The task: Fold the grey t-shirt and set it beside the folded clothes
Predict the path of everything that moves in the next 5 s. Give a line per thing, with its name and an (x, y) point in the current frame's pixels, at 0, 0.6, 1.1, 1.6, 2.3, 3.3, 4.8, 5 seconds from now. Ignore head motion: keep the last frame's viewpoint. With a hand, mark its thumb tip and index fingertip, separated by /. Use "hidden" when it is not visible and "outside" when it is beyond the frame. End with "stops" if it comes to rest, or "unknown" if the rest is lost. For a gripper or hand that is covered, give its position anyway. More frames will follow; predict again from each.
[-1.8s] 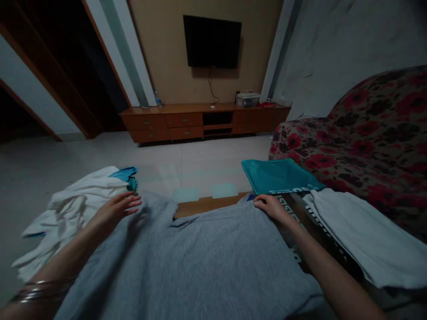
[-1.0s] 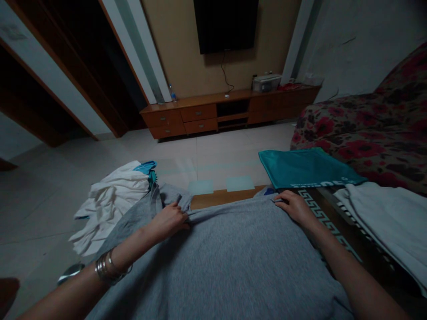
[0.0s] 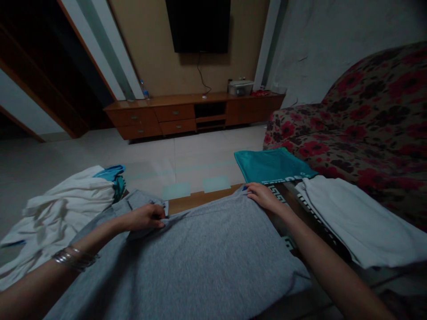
grey t-shirt: (183, 258) (167, 271) hidden hidden hidden (215, 277) (222, 284) (215, 312)
left hand: (163, 225)/(162, 226) (144, 224)/(142, 224) unknown
right hand: (248, 195)/(246, 195) (263, 191)/(263, 192) (415, 220)/(370, 200) unknown

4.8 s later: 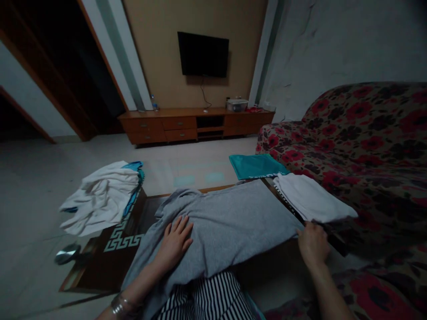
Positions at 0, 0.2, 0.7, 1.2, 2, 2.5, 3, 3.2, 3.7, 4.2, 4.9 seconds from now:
grey t-shirt: (217, 229) (213, 234) (209, 243) (194, 243) (194, 231) (198, 236) (194, 235) (195, 233) (195, 233) (194, 231) (189, 233)
left hand: (191, 239)/(194, 226) (166, 234)/(171, 223) (143, 277)/(140, 273) (119, 282)/(121, 264) (96, 256)/(90, 252) (81, 275)/(81, 274) (87, 279)/(77, 264) (91, 273)/(91, 260) (106, 272)/(115, 265) (95, 279)/(104, 268) (86, 288)/(93, 283)
right hand: (303, 230)/(307, 226) (259, 223)/(257, 216) (162, 214)/(151, 216) (170, 179)/(173, 176) (178, 175)/(180, 175) (186, 186)/(188, 185) (185, 194)/(188, 190) (184, 191)/(184, 189) (180, 195)/(183, 191) (176, 187)/(176, 185) (109, 231)/(111, 231)

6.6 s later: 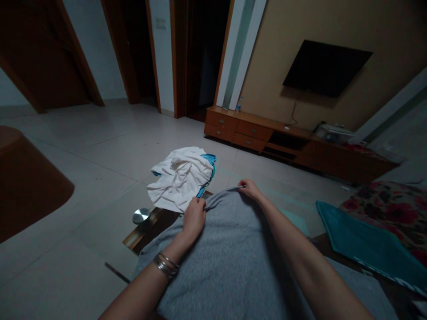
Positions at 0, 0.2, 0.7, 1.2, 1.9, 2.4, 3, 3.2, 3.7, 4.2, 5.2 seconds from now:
grey t-shirt: (250, 271) (250, 271) (249, 274) (249, 272) (250, 273) (247, 268) (244, 277) (242, 276) (239, 276) (238, 276) (241, 272)
left hand: (203, 209)/(205, 207) (209, 207)/(207, 205) (209, 206)/(206, 206) (208, 206)/(205, 206) (208, 203)/(205, 205) (203, 200)/(202, 199) (208, 199)/(206, 198) stops
right hand: (240, 190)/(238, 188) (241, 188)/(239, 185) (240, 189)/(235, 184) (239, 181)/(240, 182) (239, 180)/(240, 181) (232, 182)/(231, 178) (261, 213)/(266, 213) (261, 209)/(262, 207) (259, 212)/(256, 210) (268, 211)/(268, 202) (263, 208)/(268, 205)

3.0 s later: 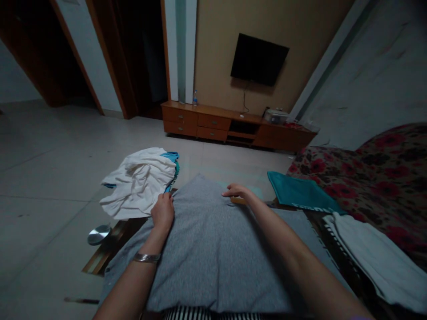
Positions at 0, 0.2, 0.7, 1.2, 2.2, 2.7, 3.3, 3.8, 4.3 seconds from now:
grey t-shirt: (223, 253) (222, 254) (220, 254) (219, 255) (222, 250) (223, 249) (221, 256) (228, 258) (232, 247)
left hand: (172, 198)/(171, 197) (174, 197)/(172, 197) (175, 196)/(173, 196) (173, 196)/(172, 197) (172, 197)/(171, 197) (171, 197)/(170, 197) (171, 197)/(170, 194) (179, 224)/(185, 209) (123, 264)/(109, 270)
right hand: (224, 195)/(229, 195) (223, 192)/(224, 190) (222, 195)/(220, 194) (230, 192)/(230, 185) (225, 191)/(230, 187) (223, 187)/(226, 185) (198, 177)/(200, 175) (200, 174)/(201, 171) (286, 222)/(281, 215)

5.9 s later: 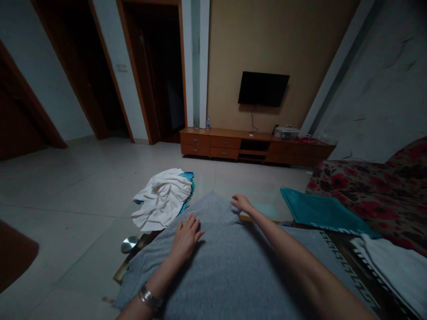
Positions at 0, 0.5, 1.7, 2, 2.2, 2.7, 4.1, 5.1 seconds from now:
grey t-shirt: (240, 267) (237, 272) (244, 276) (243, 277) (243, 277) (244, 276) (237, 272) (231, 260)
left hand: (201, 232)/(201, 221) (201, 234)/(203, 226) (190, 234)/(193, 227) (190, 234)/(192, 227) (190, 234)/(192, 227) (184, 231)/(189, 225) (199, 232)/(194, 218) (227, 310)/(247, 305)
right hand: (233, 202)/(233, 199) (212, 198)/(213, 195) (252, 227)/(247, 225) (237, 218)/(237, 218) (237, 224)/(236, 216) (241, 224)/(239, 217) (263, 247)/(261, 236) outside

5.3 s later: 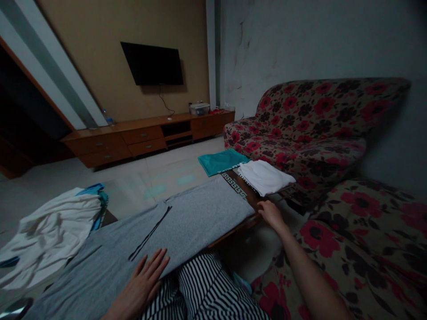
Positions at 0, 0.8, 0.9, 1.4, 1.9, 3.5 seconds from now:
grey t-shirt: (159, 237) (159, 237) (159, 237) (170, 231) (175, 230) (199, 218)
left hand: (159, 280)/(170, 260) (203, 198)/(204, 191) (210, 184)/(210, 179) (218, 180)/(218, 178) (226, 178)/(225, 178) unknown
right hand: (259, 209)/(256, 205) (246, 208)/(250, 202) (245, 208)/(249, 205) (244, 206)/(247, 206) (248, 203)/(246, 202) (249, 187)/(250, 176)

